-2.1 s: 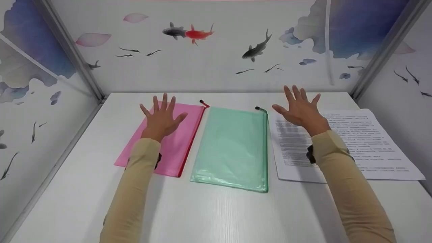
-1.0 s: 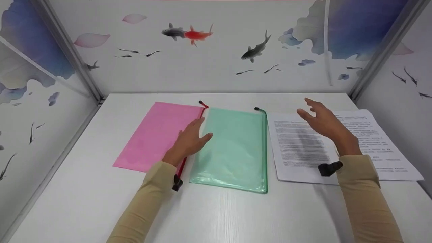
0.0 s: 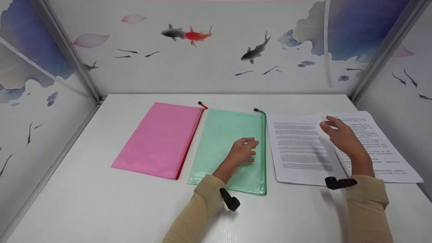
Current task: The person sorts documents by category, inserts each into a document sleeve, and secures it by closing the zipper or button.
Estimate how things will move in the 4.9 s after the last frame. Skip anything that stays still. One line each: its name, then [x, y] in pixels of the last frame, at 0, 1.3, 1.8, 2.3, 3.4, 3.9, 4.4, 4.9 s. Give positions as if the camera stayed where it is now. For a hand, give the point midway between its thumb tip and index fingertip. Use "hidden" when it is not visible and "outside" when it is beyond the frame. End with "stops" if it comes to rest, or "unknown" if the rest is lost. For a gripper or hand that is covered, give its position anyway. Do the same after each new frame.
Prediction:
document with dense small print: [302, 148] [302, 148] [302, 148] [303, 146] [306, 136] [305, 132] [301, 138] [299, 132]
left hand: [259, 140] [279, 151] [280, 153] [277, 153] [285, 161] [274, 152] [272, 150] [268, 151]
right hand: [325, 120] [333, 142] [331, 147] [333, 144] [338, 131] [336, 128] [326, 134] [328, 131]

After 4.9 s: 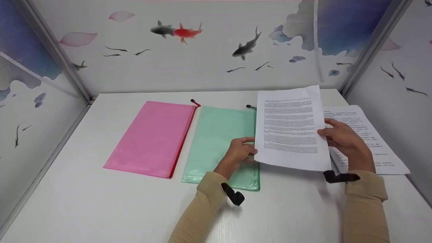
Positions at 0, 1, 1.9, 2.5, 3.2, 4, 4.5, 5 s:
document with dense small print: [290, 128] [295, 122] [300, 118] stops
left hand: [260, 146] [262, 146] [254, 144] [259, 144] [259, 148] [255, 151] [253, 148] [249, 144]
right hand: [319, 126] [323, 122] [329, 120] stops

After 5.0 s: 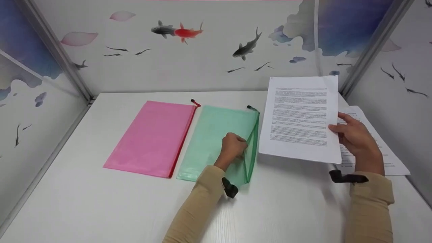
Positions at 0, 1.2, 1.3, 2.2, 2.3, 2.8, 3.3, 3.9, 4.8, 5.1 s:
green zipper document sleeve: [220, 144] [216, 136] [215, 136] [213, 135] [213, 135] [213, 135] [214, 137] stops
document with dense small print: [300, 118] [290, 111] [288, 112] [280, 122] stops
left hand: [249, 144] [237, 126] [237, 126] [236, 125] [236, 125] [237, 125] [240, 128] [244, 131] [246, 135] [246, 134]
right hand: [331, 120] [322, 113] [319, 113] [310, 118] [310, 118] [311, 118] [314, 117] stops

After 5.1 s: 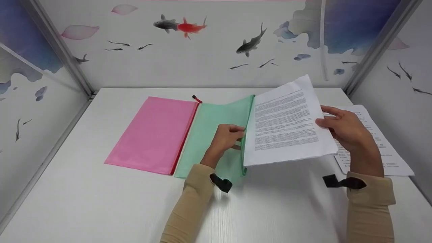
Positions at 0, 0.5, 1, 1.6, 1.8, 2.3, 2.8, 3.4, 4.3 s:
document with dense small print: [286, 124] [284, 116] [285, 124] [279, 123] [277, 123] [271, 124] [270, 122] [263, 124] [258, 123]
left hand: [248, 133] [247, 131] [246, 131] [249, 133] [249, 132] [246, 129] [244, 127] stops
right hand: [318, 114] [317, 115] [315, 114] [309, 109] [305, 110] [297, 111] [297, 111] [288, 112] [278, 118]

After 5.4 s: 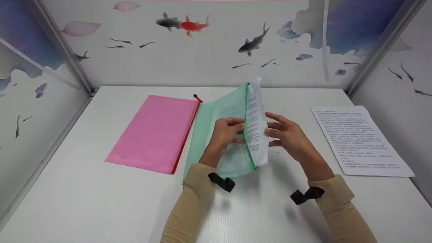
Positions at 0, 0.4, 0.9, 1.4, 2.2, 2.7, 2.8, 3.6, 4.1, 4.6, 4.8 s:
document with dense small print: [254, 125] [253, 125] [252, 126] [251, 127] [227, 132] stops
right hand: [267, 122] [267, 122] [265, 125] [263, 127] [253, 130] [251, 129] [251, 129] [251, 128] [253, 126] [261, 119] [263, 119]

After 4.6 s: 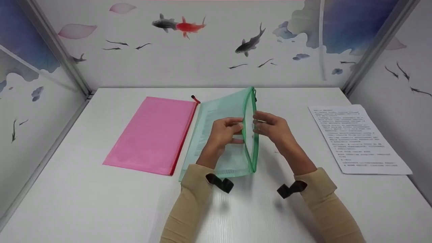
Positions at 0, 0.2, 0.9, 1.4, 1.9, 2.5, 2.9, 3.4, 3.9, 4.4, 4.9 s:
left hand: [247, 123] [247, 124] [247, 123] [246, 123] [246, 123] [246, 123] [245, 123] [246, 124] [250, 130] [252, 139] [256, 143]
right hand: [259, 119] [260, 119] [261, 119] [259, 107] [257, 90] [257, 83] [256, 85] [257, 88] [258, 93] [260, 91] [262, 91]

